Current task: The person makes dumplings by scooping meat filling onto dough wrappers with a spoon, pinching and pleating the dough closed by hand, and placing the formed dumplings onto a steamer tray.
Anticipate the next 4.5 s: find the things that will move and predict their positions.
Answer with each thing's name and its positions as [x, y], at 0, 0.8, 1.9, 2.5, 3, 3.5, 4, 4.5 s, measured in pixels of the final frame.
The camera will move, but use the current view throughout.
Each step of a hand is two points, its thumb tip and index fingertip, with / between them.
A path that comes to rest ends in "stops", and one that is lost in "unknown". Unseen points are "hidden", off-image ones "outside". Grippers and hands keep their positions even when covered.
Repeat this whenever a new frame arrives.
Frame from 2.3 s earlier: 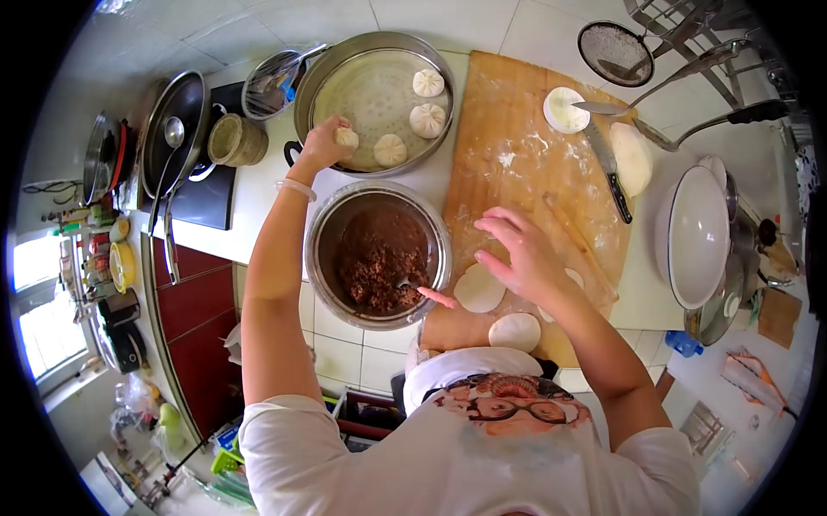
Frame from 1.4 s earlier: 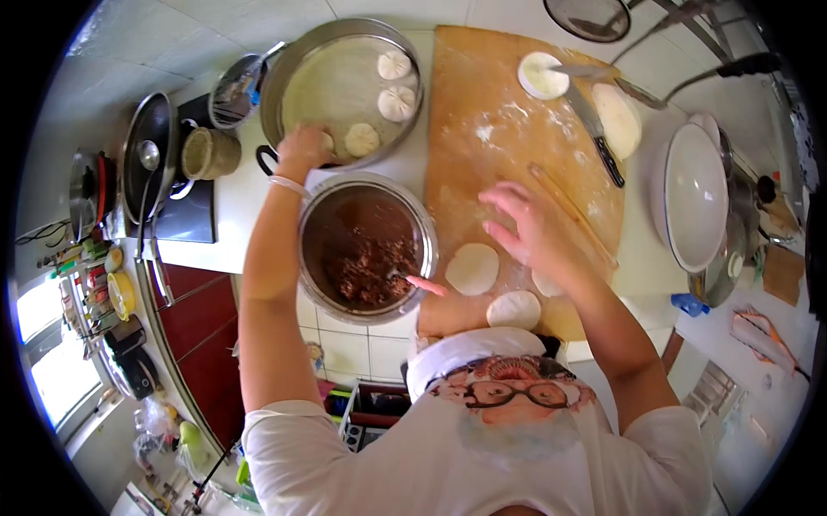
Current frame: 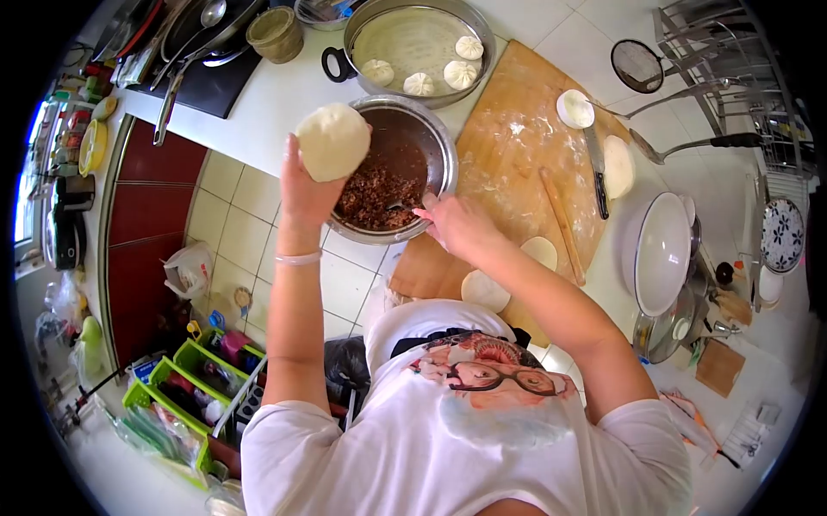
round dough wrapper: [332, 142] [291, 170] [388, 170] [373, 164] [314, 181] [311, 189] [343, 185] [370, 173]
metal spoon with pink handle: [410, 208] [373, 211] [403, 175] [394, 171] [392, 201] [384, 218] [392, 180] [391, 179]
left hand: [290, 129]/[340, 111] [241, 173]/[284, 141] [333, 153]/[380, 137] [322, 150]/[367, 128] [269, 180]/[308, 151] [268, 189]/[301, 159] [300, 179]/[335, 152] [324, 162]/[363, 136]
right hand: [430, 219]/[436, 211] [379, 212]/[395, 220] [439, 202]/[429, 185] [431, 201]/[425, 183] [412, 205]/[415, 209] [407, 220]/[404, 225] [421, 200]/[413, 194] [429, 209]/[426, 192]

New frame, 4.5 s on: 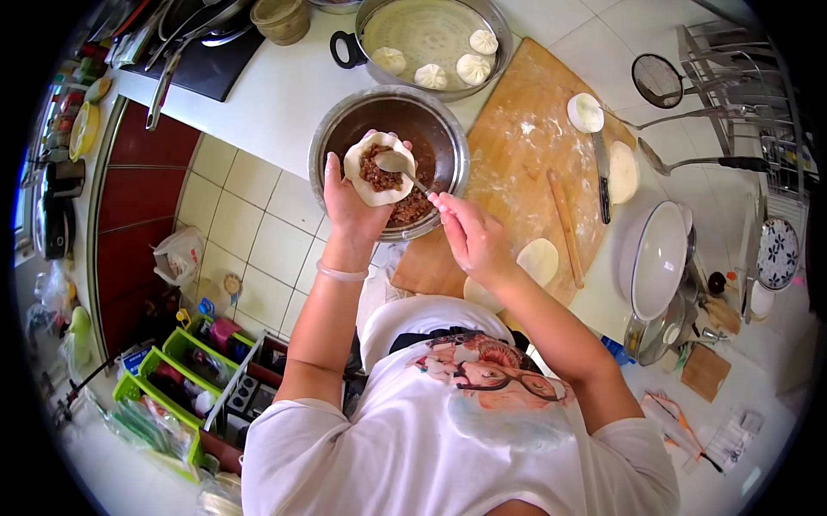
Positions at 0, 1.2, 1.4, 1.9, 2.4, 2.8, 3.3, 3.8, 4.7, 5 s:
round dough wrapper: [380, 168] [393, 185] [432, 212] [451, 231] [455, 215] [461, 210] [457, 204] [459, 198] [463, 193] [467, 194]
metal spoon with pink handle: [419, 184] [442, 198] [442, 198] [442, 198] hidden hidden hidden hidden hidden hidden
left hand: [333, 154]/[377, 129] [370, 162]/[403, 141] [415, 184]/[449, 177] [439, 199]/[462, 198] [440, 185]/[475, 188] [447, 172]/[481, 181] [446, 179]/[473, 178] [440, 163]/[478, 168] [455, 166]/[481, 162] [456, 171]/[481, 171]
right hand: [447, 212]/[445, 194] [452, 196]/[453, 192] [457, 177]/[453, 164] [461, 211]/[458, 204] [475, 198]/[474, 190] [477, 187]/[474, 178] [475, 194]/[473, 187] [477, 186]/[476, 175] [483, 188]/[484, 181] [488, 196]/[488, 187]

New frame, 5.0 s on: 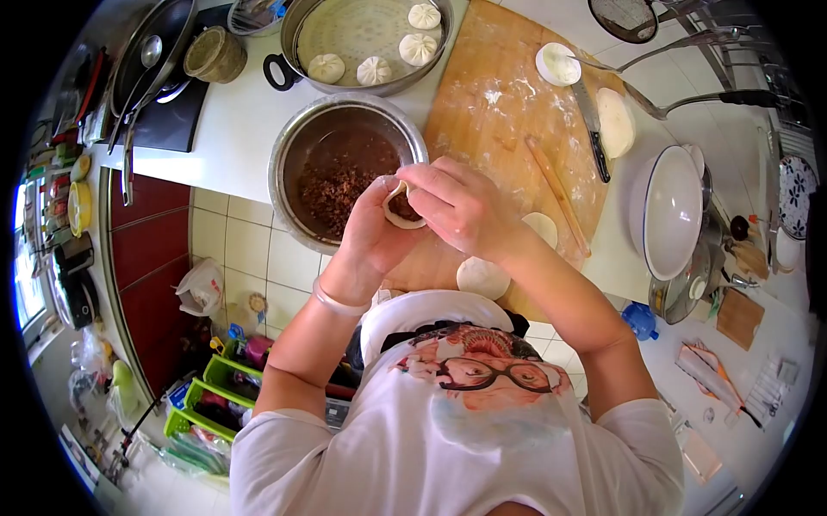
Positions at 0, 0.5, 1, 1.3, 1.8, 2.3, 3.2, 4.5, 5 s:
round dough wrapper: [404, 205] [404, 195] [411, 206] [415, 189] [418, 206] [425, 194] [430, 202] [437, 183] [434, 185]
left hand: [394, 179]/[419, 173] [376, 161]/[414, 152] [393, 170]/[425, 166] [379, 161]/[421, 149] [401, 167]/[432, 165] [407, 169]/[439, 160] [412, 161]/[449, 171] [412, 157]/[443, 154] [418, 160]/[445, 155]
right hand: [423, 204]/[420, 195] [428, 192]/[424, 180] [426, 204]/[424, 198] [435, 185]/[436, 172] [436, 208]/[431, 198] [445, 203]/[445, 187] [451, 200]/[447, 192] [439, 197]/[442, 163] [446, 184]/[447, 174]

